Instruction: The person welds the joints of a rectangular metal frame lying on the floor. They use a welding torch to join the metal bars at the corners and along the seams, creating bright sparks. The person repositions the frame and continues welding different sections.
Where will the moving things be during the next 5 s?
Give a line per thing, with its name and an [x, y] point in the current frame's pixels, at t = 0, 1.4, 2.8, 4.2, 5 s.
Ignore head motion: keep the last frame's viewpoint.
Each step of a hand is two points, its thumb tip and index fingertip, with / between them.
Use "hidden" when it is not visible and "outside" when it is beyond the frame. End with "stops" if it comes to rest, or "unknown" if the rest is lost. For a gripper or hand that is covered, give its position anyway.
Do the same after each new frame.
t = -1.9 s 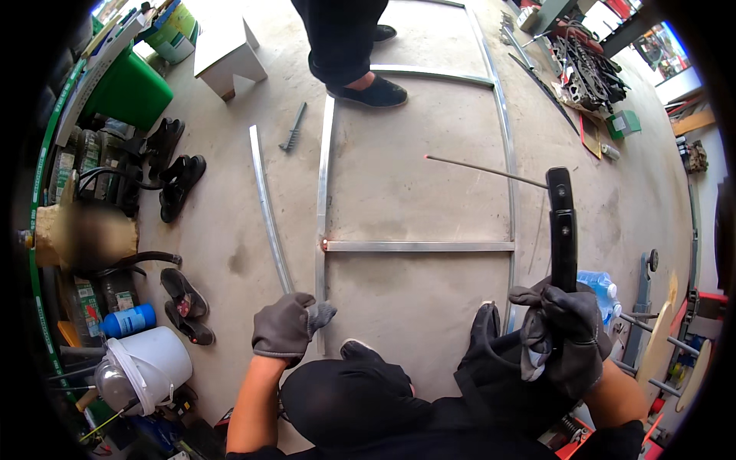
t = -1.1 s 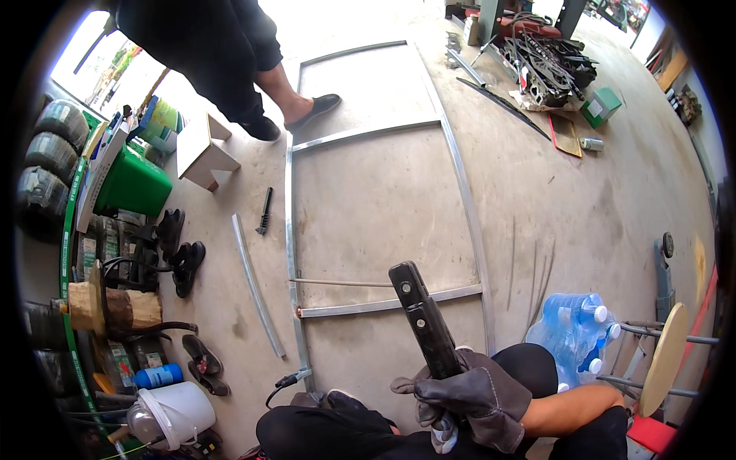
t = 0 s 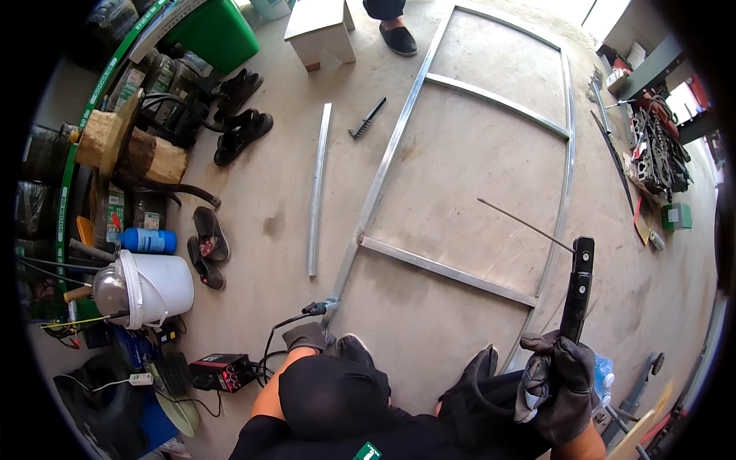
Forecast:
black welding electrode holder with rod: [577, 293] [573, 274] [652, 327] [528, 367] [528, 370]
black welding cable: [483, 397] [473, 385] [535, 358] [459, 359] [460, 358]
left hand: [332, 329]/[319, 331] [335, 330]/[331, 322] [303, 353]/[293, 339] [502, 301]/[507, 274] [491, 291]/[496, 270]
right hand: [570, 334]/[533, 338] [562, 320]/[536, 321] [653, 336]/[642, 319] [506, 372]/[503, 372] [508, 375]/[505, 374]

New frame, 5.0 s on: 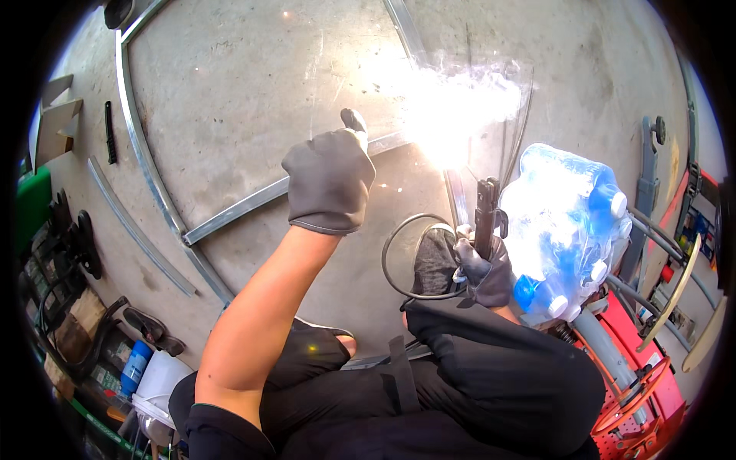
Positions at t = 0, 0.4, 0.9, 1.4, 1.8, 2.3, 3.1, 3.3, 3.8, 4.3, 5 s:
left hand: [349, 160]/[338, 129] [328, 170]/[321, 132] [339, 179]/[322, 138] [340, 185]/[320, 142] [340, 186]/[334, 144] [342, 186]/[334, 148] [340, 186]/[335, 148] [347, 195]/[335, 144] [342, 183]/[334, 146] [343, 187]/[335, 148] [350, 195]/[336, 145]

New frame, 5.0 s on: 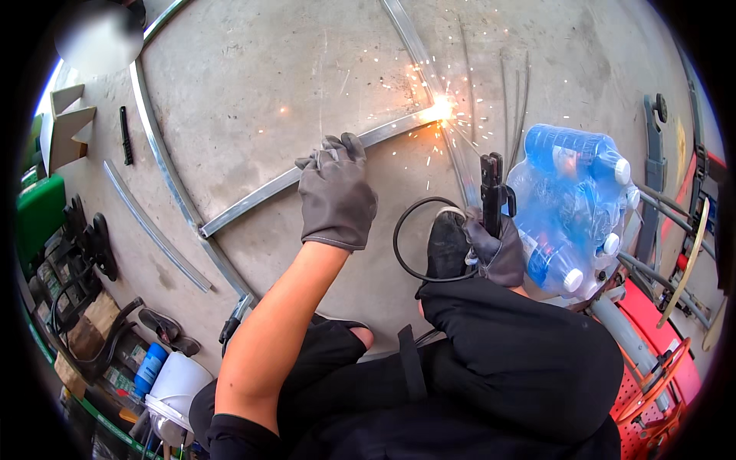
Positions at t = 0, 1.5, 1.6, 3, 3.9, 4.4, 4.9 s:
left hand: [361, 183]/[345, 135] [354, 215]/[353, 243] stops
right hand: [467, 221]/[464, 224] [463, 218]/[455, 229] [461, 218]/[454, 230] [469, 209]/[459, 216] [466, 205]/[456, 210] [463, 205]/[454, 211] [467, 211]/[457, 216]

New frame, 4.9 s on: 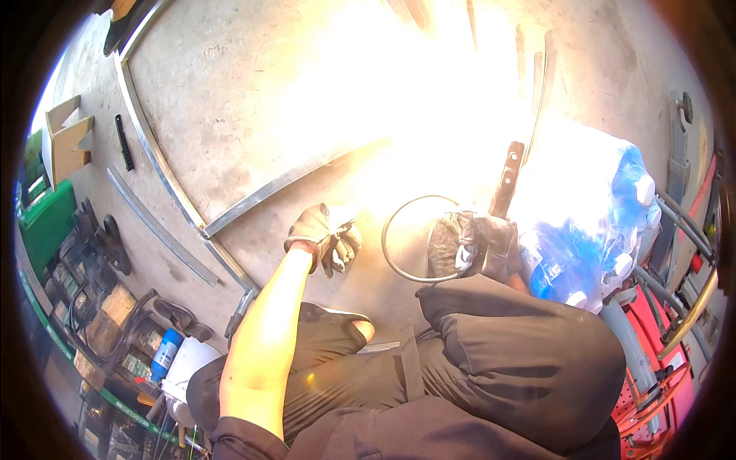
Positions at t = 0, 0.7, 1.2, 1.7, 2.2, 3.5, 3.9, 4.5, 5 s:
black welding electrode holder with rod: [507, 182] [504, 181] [512, 187] [504, 188] [509, 187] [524, 188] [597, 229] [624, 242] [505, 176]
black welding cable: [383, 239] [383, 238] [384, 239] [384, 239] [383, 239] hidden [425, 299] [442, 382] [411, 373]
left hand: [352, 209]/[354, 235] [354, 208]/[355, 239] [352, 209]/[353, 238] [351, 211]/[353, 239] [353, 208]/[353, 238] [355, 208]/[355, 238] [431, 233]/[423, 235] [354, 349]/[357, 342] [367, 361]/[359, 340]
right hand: [474, 209]/[464, 212] [471, 205]/[462, 214] [478, 213]/[465, 217] [465, 215]/[466, 224] [476, 214]/[462, 219] [495, 216]/[483, 220] [568, 253]/[548, 252] [443, 282]/[436, 287] [328, 283]/[336, 290]

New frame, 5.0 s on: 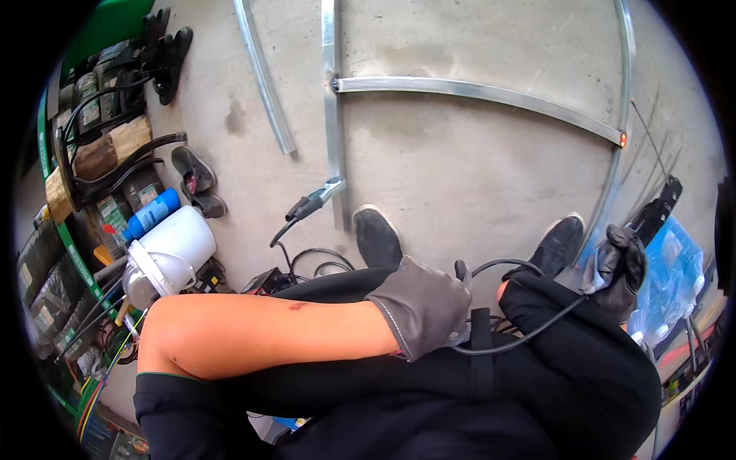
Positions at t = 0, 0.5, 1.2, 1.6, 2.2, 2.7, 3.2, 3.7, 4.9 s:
black welding electrode holder with rod: [653, 215] [616, 234] [608, 218] stops
black welding cable: [489, 350] [465, 293] [445, 279] [446, 279] [445, 278] [442, 276] [442, 276] [444, 276] [448, 272]
left hand: [447, 320]/[440, 295] [470, 263]/[459, 256] [482, 228]/[456, 240] [481, 224]/[461, 239] [480, 225]/[460, 241] [478, 225]/[460, 239] [471, 227]/[459, 239] [480, 224]/[461, 238] [473, 223]/[459, 239]
right hand: [447, 219]/[442, 231] [583, 229]/[572, 239] [585, 222]/[567, 215] [585, 224]/[571, 212] [588, 227]/[568, 218] stops

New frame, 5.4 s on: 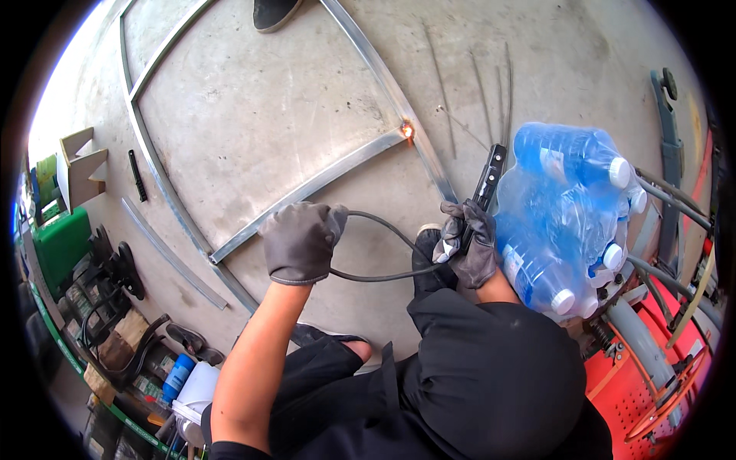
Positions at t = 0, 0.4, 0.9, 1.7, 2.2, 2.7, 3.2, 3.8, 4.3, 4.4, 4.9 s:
black welding electrode holder with rod: [486, 183] [485, 182] [458, 210] [464, 210] [460, 206] [467, 217] [494, 195] [488, 194] [482, 183] [481, 180] [492, 173]
black welding cable: [343, 275] [320, 256] [348, 276] [349, 276] [349, 274] [347, 276] [328, 267] [326, 270] [326, 266] [328, 266] [339, 277]
left hand: [341, 220]/[324, 222] [323, 189]/[310, 181] [320, 186]/[318, 182] [323, 187]/[316, 184] [323, 187]/[319, 184] [330, 181]/[322, 178] [323, 189]/[318, 185] [341, 187]/[321, 188] [345, 188]/[326, 189] [340, 191]/[327, 192] [353, 195]/[333, 183]
right hand: [468, 204]/[443, 206] [465, 211]/[443, 214] [442, 234]/[453, 238] [444, 233]/[456, 240] [440, 232]/[452, 239] [444, 230]/[454, 231] [455, 215]/[456, 220] [452, 217]/[446, 220] [469, 216]/[445, 223] [471, 218]/[448, 225] [482, 212]/[469, 220]

